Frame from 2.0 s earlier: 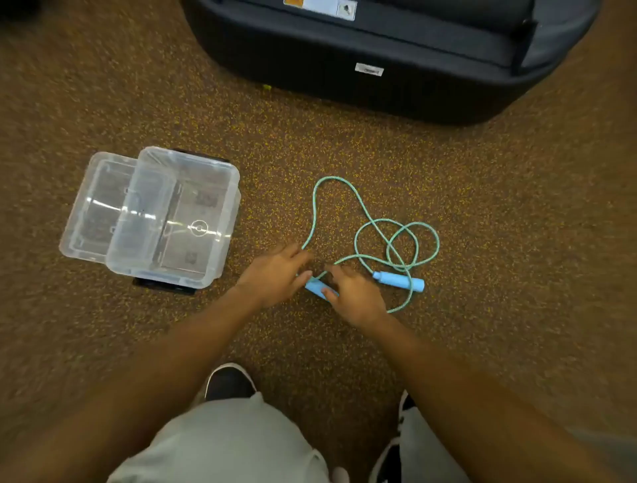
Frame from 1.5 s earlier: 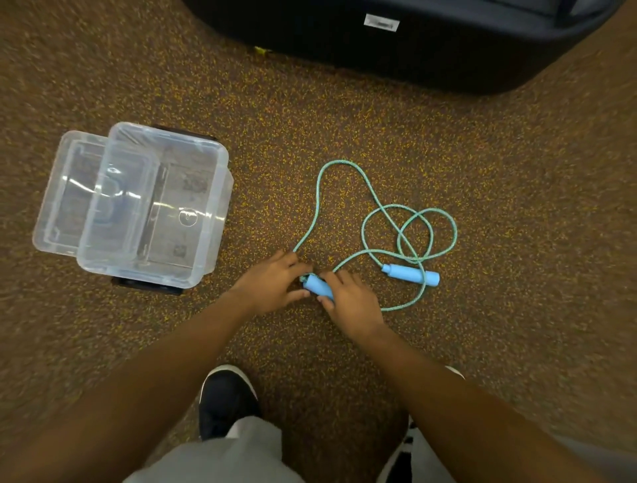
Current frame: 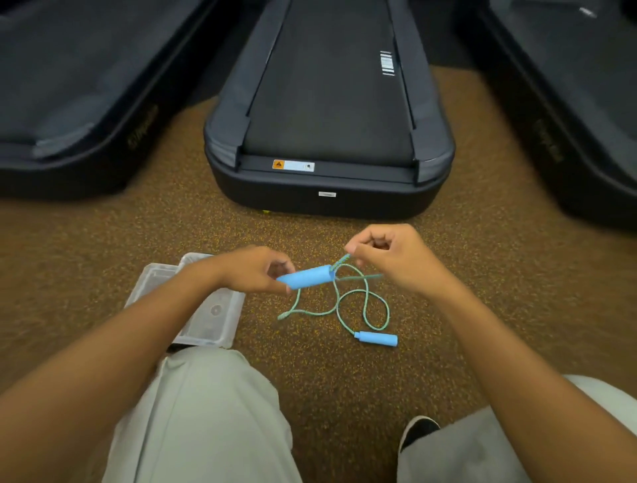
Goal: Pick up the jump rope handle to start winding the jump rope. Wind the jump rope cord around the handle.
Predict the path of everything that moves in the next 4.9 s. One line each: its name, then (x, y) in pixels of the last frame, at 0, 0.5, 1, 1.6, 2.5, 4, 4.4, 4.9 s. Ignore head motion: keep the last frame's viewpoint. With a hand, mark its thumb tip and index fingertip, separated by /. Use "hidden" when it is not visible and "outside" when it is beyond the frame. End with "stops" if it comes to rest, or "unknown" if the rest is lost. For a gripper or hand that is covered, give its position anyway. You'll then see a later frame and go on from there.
green jump rope with blue handles: (320, 275) (329, 260) (378, 279) (352, 316) (343, 337) (320, 340) (327, 343) (325, 335)
left hand: (291, 292)/(296, 280) (300, 288)/(307, 274) (398, 244)/(395, 248) (373, 249)/(400, 262) (354, 265)/(406, 252) (335, 234)/(380, 256) (349, 243)/(399, 278) (354, 250)/(399, 271)
right hand: (351, 250)/(349, 255) (385, 213)/(378, 212) (388, 228)/(381, 225) (416, 244)/(410, 245) (366, 290)/(353, 307) (368, 253)/(351, 239) (366, 238)/(348, 229) (374, 245)/(357, 241)

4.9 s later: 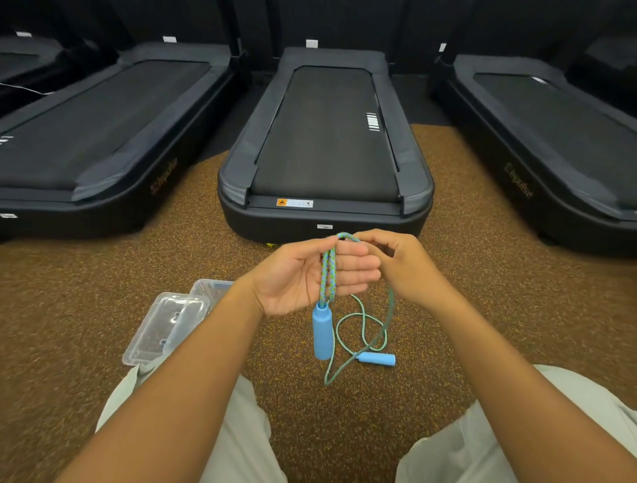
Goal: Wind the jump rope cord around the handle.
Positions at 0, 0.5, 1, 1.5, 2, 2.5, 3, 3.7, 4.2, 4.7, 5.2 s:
green jump rope with blue handles: (322, 309) (319, 300) (308, 291) (316, 292) (336, 305) (332, 303) (334, 307) (318, 276) (314, 272) (327, 284) (342, 297)
left hand: (342, 241)/(375, 256) (324, 224)/(365, 236) (294, 202)/(344, 226) (301, 202)/(353, 231) (334, 217)/(383, 256) (342, 233)/(382, 258) (357, 259)/(388, 266) (294, 197)/(350, 221) (276, 192)/(343, 219) (300, 202)/(370, 243) (336, 219)/(388, 264)
right hand: (359, 245)/(345, 242) (346, 281)/(340, 295) (317, 303)/(344, 317) (328, 263)/(327, 262) (343, 251)/(343, 249) (352, 241)/(348, 235) (359, 241)/(356, 236) (327, 295)/(315, 304) (321, 297)/(336, 307) (336, 255)/(335, 255) (351, 242)/(347, 231)

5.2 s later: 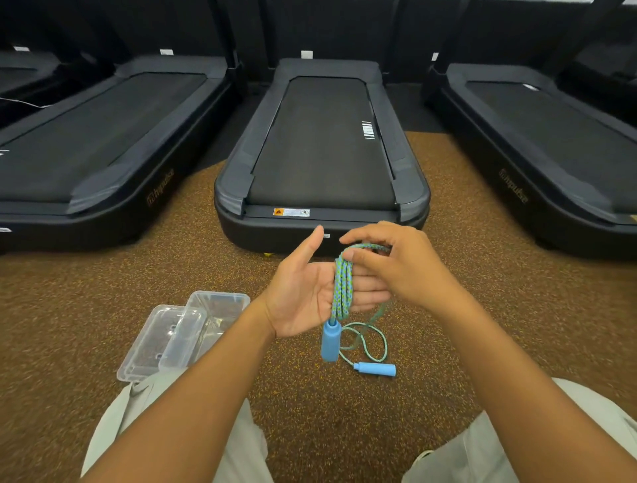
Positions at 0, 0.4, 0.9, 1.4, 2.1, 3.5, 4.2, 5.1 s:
green jump rope with blue handles: (338, 309) (333, 307) (326, 296) (322, 288) (305, 272) (338, 304) (345, 313) (319, 281)
left hand: (332, 230)/(385, 274) (345, 255)/(383, 274) (330, 241)/(371, 255) (323, 242)/(363, 245) (278, 207)/(330, 219) (325, 226)/(380, 265) (359, 263)/(396, 288) (315, 230)/(353, 237)
right hand: (347, 253)/(342, 242) (357, 254)/(349, 247) (352, 283)/(336, 279) (335, 293)/(328, 300) (319, 313)/(317, 322) (348, 245)/(345, 245) (363, 254)/(356, 256) (328, 312)/(328, 326)

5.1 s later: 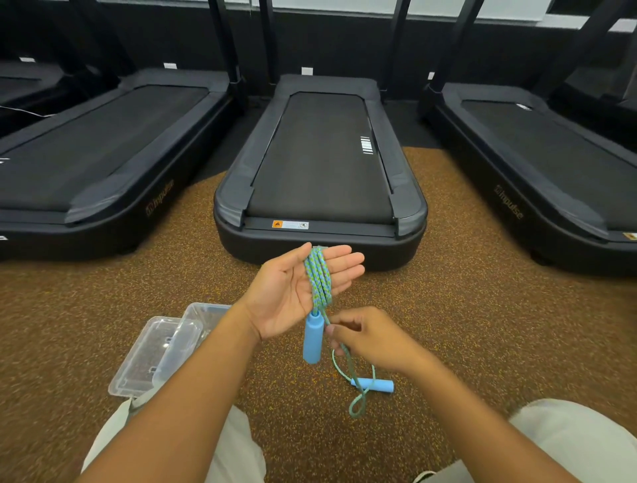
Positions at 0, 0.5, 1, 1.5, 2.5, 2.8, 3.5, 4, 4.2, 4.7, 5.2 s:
green jump rope with blue handles: (320, 297) (316, 294) (318, 300) (334, 319) (340, 324) (334, 314) (313, 288) (322, 307) (334, 324) (338, 330) (341, 344)
left hand: (317, 246)/(354, 253) (309, 243)/(345, 249) (310, 240)/(347, 256) (339, 256)/(382, 285) (359, 286)/(391, 297) (344, 265)/(378, 282) (280, 222)/(333, 246) (294, 227)/(354, 271) (322, 241)/(379, 299) (331, 247)/(388, 306) (360, 293)/(399, 330)
right hand: (328, 328)/(328, 342) (326, 321)/(333, 333) (335, 290)/(338, 288) (345, 277)/(349, 276) (360, 276)/(351, 283) (357, 309)/(347, 321) (330, 314)/(326, 329) (338, 300)/(339, 304) (340, 302)/(343, 301) (345, 301)/(355, 299) (354, 290)/(357, 290)

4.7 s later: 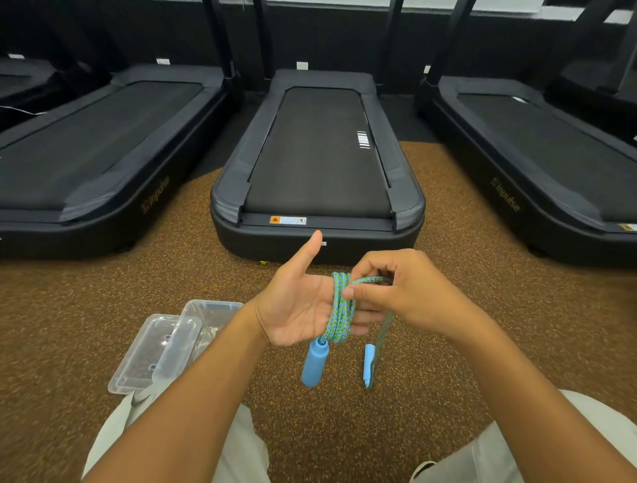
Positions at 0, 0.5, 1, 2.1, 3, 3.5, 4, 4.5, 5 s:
green jump rope with blue handles: (338, 323) (342, 336) (330, 304) (313, 286) (322, 297) (343, 322) (345, 322) (330, 305) (311, 280)
left hand: (330, 240)/(388, 298) (360, 285)/(399, 321) (314, 227)/(378, 272) (291, 221)/(341, 250) (299, 222)/(359, 267) (326, 234)/(389, 297) (324, 234)/(392, 298) (316, 230)/(373, 275) (304, 232)/(347, 241)
right hand: (345, 294)/(355, 292) (353, 283)/(357, 282) (350, 303)/(336, 308) (319, 338)/(318, 350) (335, 278)/(338, 284) (350, 271)/(349, 274) (357, 269)/(347, 264) (354, 285)/(336, 289) (325, 350)/(316, 356)

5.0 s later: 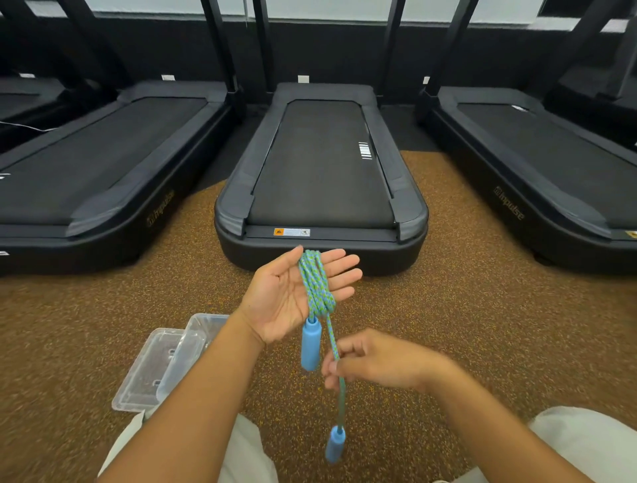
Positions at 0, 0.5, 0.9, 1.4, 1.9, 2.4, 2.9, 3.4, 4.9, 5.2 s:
green jump rope with blue handles: (317, 297) (317, 298) (317, 302) (347, 330) (357, 343) (358, 342) (344, 332) (329, 311) (326, 313) (322, 315)
left hand: (310, 249)/(353, 256) (329, 279)/(345, 255) (293, 235)/(344, 268) (334, 257)/(381, 308) (352, 266)/(400, 329) (354, 268)/(405, 329) (334, 255)/(392, 310) (298, 236)/(366, 272) (348, 269)/(344, 291) (349, 274)/(335, 295)
right hand: (332, 368)/(324, 374) (328, 387)/(323, 396) (330, 347)/(350, 359) (364, 289)/(364, 294) (377, 284)/(373, 284) (372, 290)/(363, 290) (365, 303)/(345, 312) (346, 304)/(326, 319) (337, 289)/(321, 294) (329, 292)/(322, 302)

